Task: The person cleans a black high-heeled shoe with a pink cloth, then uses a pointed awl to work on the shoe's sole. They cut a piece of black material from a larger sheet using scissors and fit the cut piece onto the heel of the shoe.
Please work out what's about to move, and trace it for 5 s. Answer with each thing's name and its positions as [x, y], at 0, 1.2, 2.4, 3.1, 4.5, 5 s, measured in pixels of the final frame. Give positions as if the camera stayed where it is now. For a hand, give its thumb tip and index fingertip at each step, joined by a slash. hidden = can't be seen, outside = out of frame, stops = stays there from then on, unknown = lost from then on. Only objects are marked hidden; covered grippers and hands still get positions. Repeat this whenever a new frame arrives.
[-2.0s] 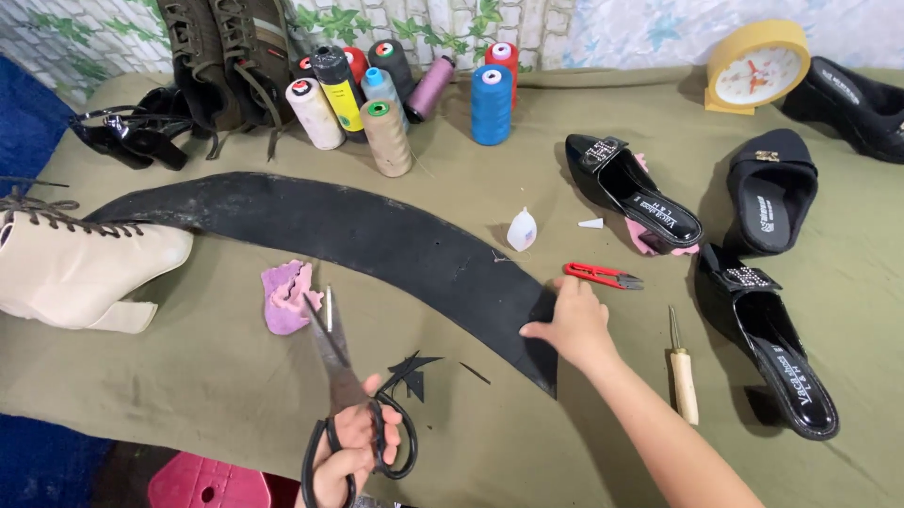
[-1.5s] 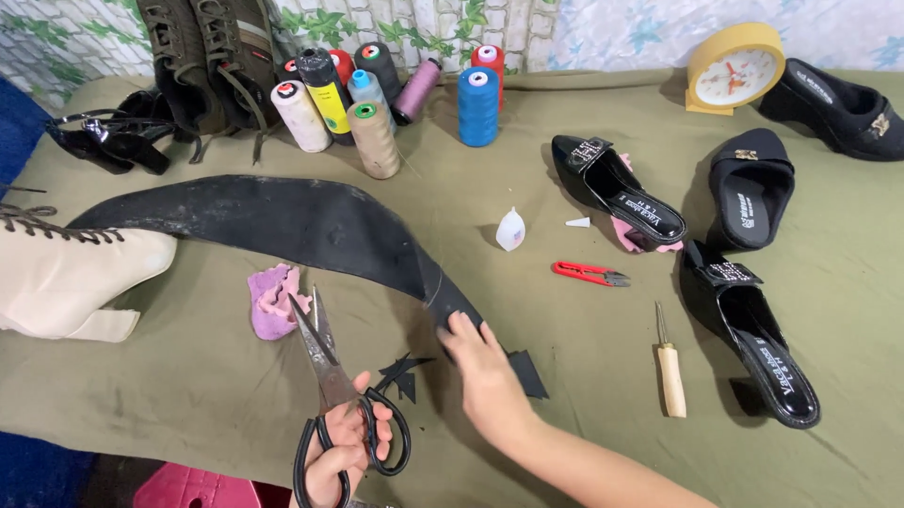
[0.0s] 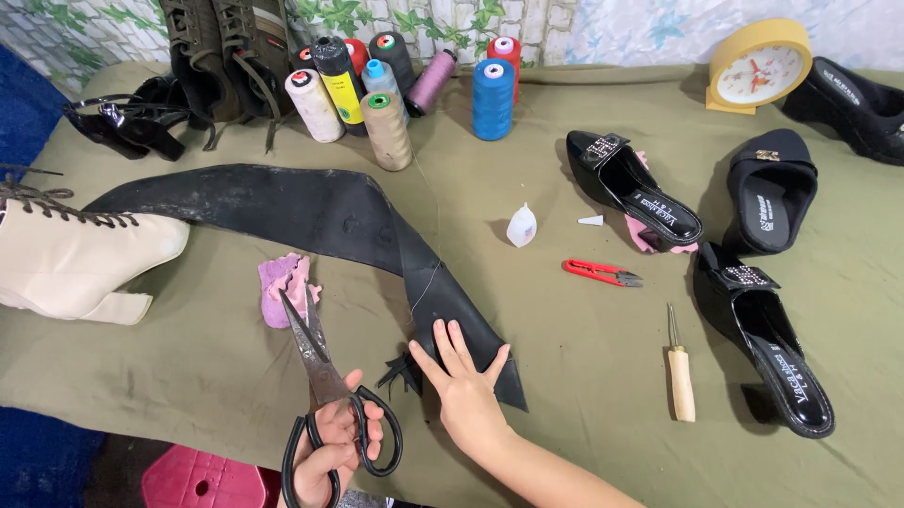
large black-handled scissors: [326, 384] [361, 377] [334, 382] [335, 380] [330, 392] [360, 376]
long curved black rubber sheet: [339, 214] [370, 224] [356, 220] [356, 220] [358, 224] [369, 225]
left hand: [352, 444]/[356, 376] [383, 441]/[390, 372] [359, 438]/[361, 376] [359, 432]/[361, 374] [356, 447]/[358, 385] [383, 432]/[386, 369]
right hand: [471, 399]/[414, 344] [538, 338]/[553, 324] [468, 272]/[466, 265] [465, 275]/[464, 273] [488, 254]/[488, 260] [604, 365]/[593, 345]

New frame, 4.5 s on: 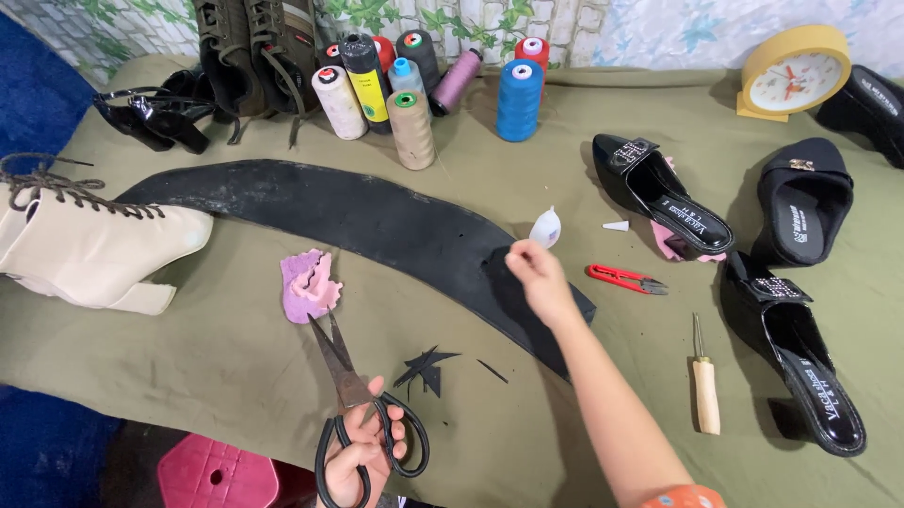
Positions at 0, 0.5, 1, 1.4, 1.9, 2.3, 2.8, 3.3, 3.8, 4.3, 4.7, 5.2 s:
large black-handled scissors: [352, 389] [383, 375] [384, 383] [392, 382] [440, 413] [487, 414] [424, 429] [371, 425] [409, 386] [418, 376] [418, 391] [416, 392]
long curved black rubber sheet: [384, 223] [396, 224] [399, 227] [399, 227] [403, 226] [410, 224] [400, 223] [375, 217] [368, 220] [366, 221] [364, 221] [359, 224]
left hand: [377, 446]/[379, 383] [406, 432]/[408, 369] [405, 446]/[411, 376] [411, 455]/[418, 378] [442, 478]/[464, 414] [475, 412]/[475, 464] [420, 441]/[438, 431] [358, 481]/[378, 429] [410, 443]/[395, 372] [423, 434]/[402, 364] [425, 447]/[403, 379] [421, 459]/[395, 384]
right hand: [513, 257]/[513, 263] [632, 374]/[618, 352] [607, 355]/[595, 340] [568, 361]/[580, 324] [571, 347]/[580, 302] [569, 350]/[580, 295] [544, 301]/[557, 322] [470, 297]/[464, 307] [450, 307]/[440, 305] [450, 309]/[438, 327] [450, 318]/[434, 325] [440, 332]/[425, 334]

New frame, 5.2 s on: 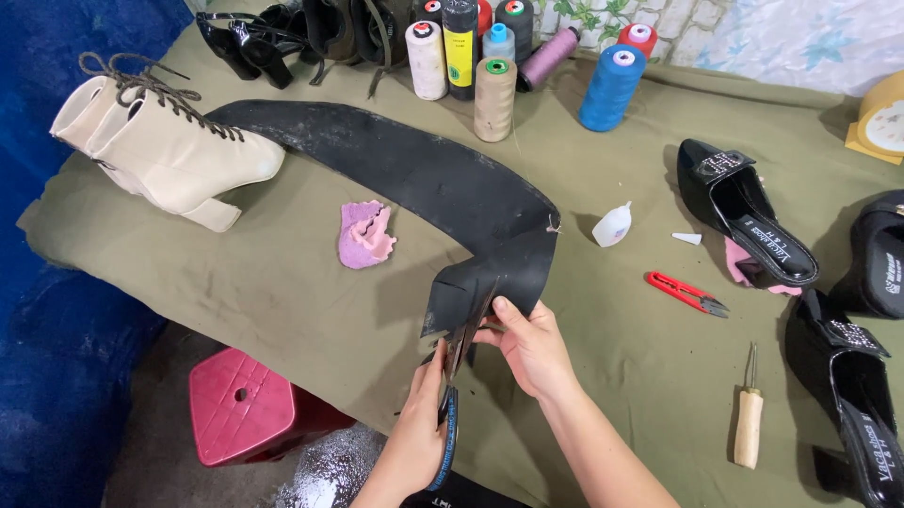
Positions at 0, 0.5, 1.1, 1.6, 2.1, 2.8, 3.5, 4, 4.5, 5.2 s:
large black-handled scissors: [458, 351] [483, 343] [498, 337] [498, 334] [499, 334] [499, 328] [501, 331] [512, 331] stops
long curved black rubber sheet: [431, 179] [441, 181] [457, 184] stops
left hand: [451, 415]/[439, 340] [472, 401]/[463, 325] [480, 391]/[480, 319] [482, 389]/[477, 312] [483, 385]/[481, 312] [482, 380]/[478, 308] [479, 382]/[489, 312] [491, 382]/[500, 309] [494, 377]/[505, 310] [490, 379]/[503, 316]
right hand: [497, 298]/[480, 298] [531, 290]/[517, 284] [551, 288]/[535, 280] [553, 285]/[539, 272] [553, 286]/[540, 277] [547, 287]/[541, 278] [553, 284]/[547, 283] [552, 291]/[557, 286] [561, 291]/[565, 278] [560, 289]/[566, 272]

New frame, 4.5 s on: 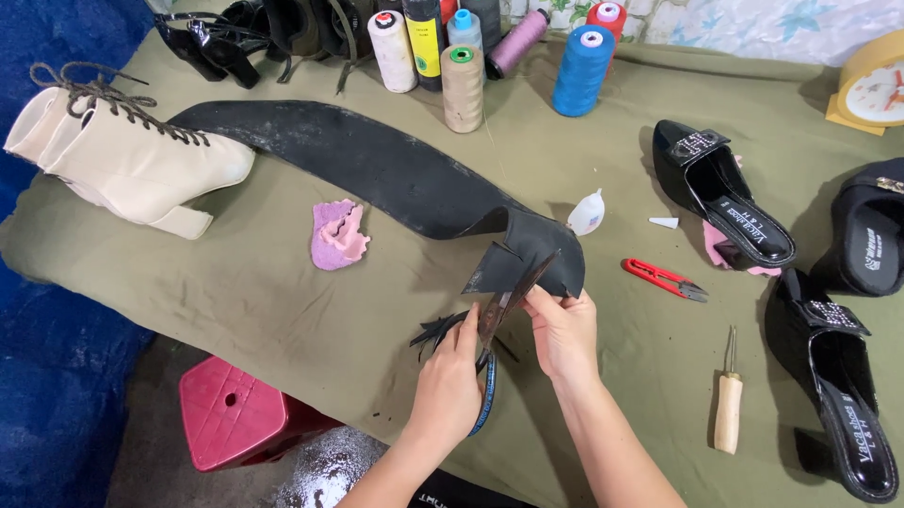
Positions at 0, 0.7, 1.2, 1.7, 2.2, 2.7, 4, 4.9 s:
large black-handled scissors: [489, 325] [487, 323] [466, 330] [470, 325] [474, 318] [478, 313] [385, 305] [442, 190]
long curved black rubber sheet: [410, 181] [409, 178] [408, 179] [404, 179] [404, 179] [405, 176] [407, 176] [373, 169]
left hand: [465, 374]/[473, 306] [461, 376]/[472, 312] [442, 381]/[457, 317] [454, 378]/[450, 302] [456, 368]/[454, 297] [458, 365]/[457, 294] [405, 330]/[401, 288] [464, 216]/[458, 162]
right hand: [526, 284]/[529, 271] [525, 283]/[531, 265] [533, 274]/[520, 255] [509, 273]/[515, 255] [512, 269]/[517, 252] [514, 267]/[522, 249] [549, 250]/[553, 236] [520, 248]/[562, 124]

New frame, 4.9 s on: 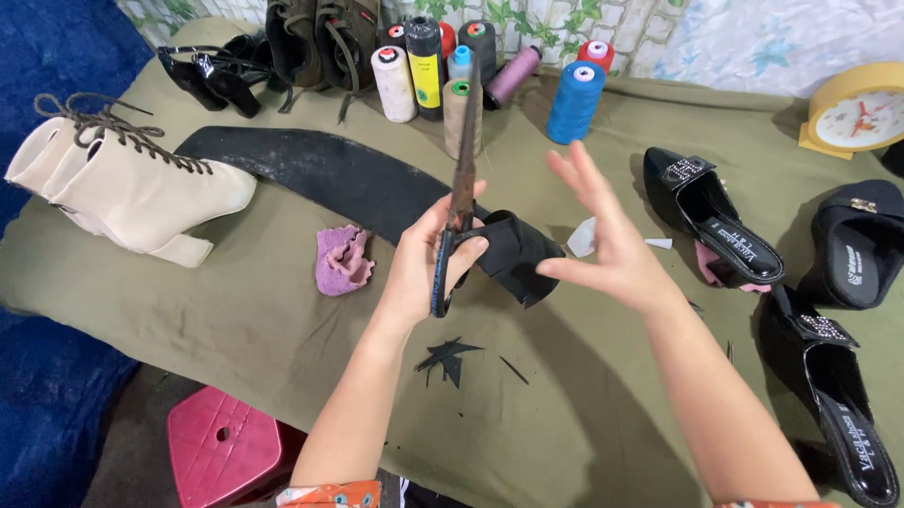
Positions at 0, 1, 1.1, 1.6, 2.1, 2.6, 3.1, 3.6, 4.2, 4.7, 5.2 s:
large black-handled scissors: [459, 214] [434, 225] [428, 230] [377, 354] [453, 345] [462, 345] [471, 335] [471, 333] [473, 332] [478, 328] [484, 327]
long curved black rubber sheet: [393, 195] [392, 187] [389, 185] [392, 196] [405, 204] stops
left hand: [480, 239]/[474, 187] [464, 246]/[454, 208] [457, 251]/[448, 213] [381, 389]/[376, 334] [451, 403]/[446, 329] [458, 389]/[452, 325] [469, 382]/[452, 310] [466, 379]/[452, 312] [465, 377]/[458, 312] [469, 375]/[464, 306] [474, 376]/[472, 311]
right hand: [536, 269]/[575, 152] [546, 250]/[515, 232] [519, 248]/[519, 237] [516, 243]/[518, 227] [513, 264]/[515, 245] [517, 277]/[517, 255] [518, 283]/[517, 264] [516, 282]/[514, 263] [518, 285]/[519, 260] [521, 281]/[522, 259] [527, 280]/[527, 256]

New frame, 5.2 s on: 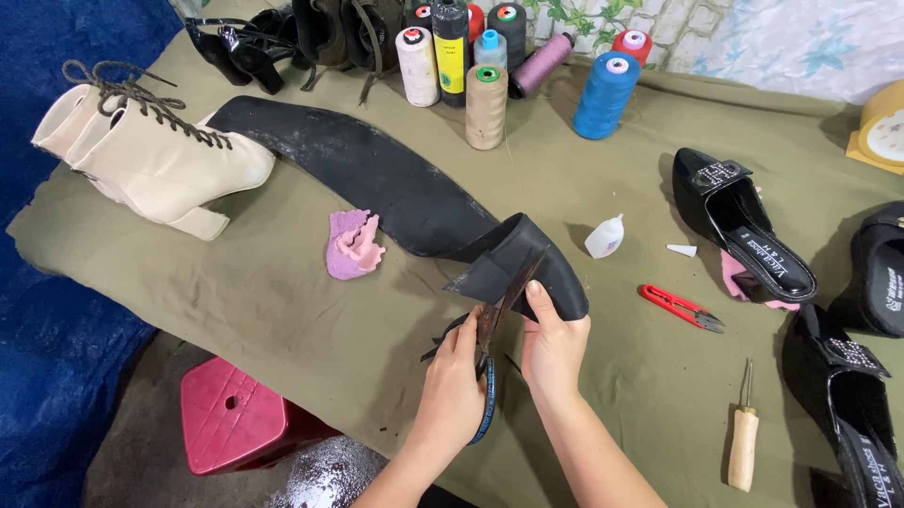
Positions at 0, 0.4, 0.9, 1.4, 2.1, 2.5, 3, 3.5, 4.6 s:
large black-handled scissors: [487, 326] [491, 324] [494, 322] [489, 327] [498, 324] [504, 323] [512, 320] [519, 320] [532, 324]
left hand: [472, 375]/[476, 308] [480, 370]/[478, 302] [479, 367]/[481, 302] [475, 373]/[472, 299] [484, 368]/[489, 298] [488, 367]/[496, 302] [497, 363]/[510, 303] [504, 361]/[518, 304] [517, 361]/[528, 306]
right hand: [534, 283]/[537, 257] [536, 284]/[542, 259] [539, 284]/[547, 260] [538, 285]/[541, 262] [546, 285]/[551, 260] [551, 283]/[555, 256] [557, 282]/[558, 258] [562, 282]/[563, 261] [571, 283]/[571, 264]

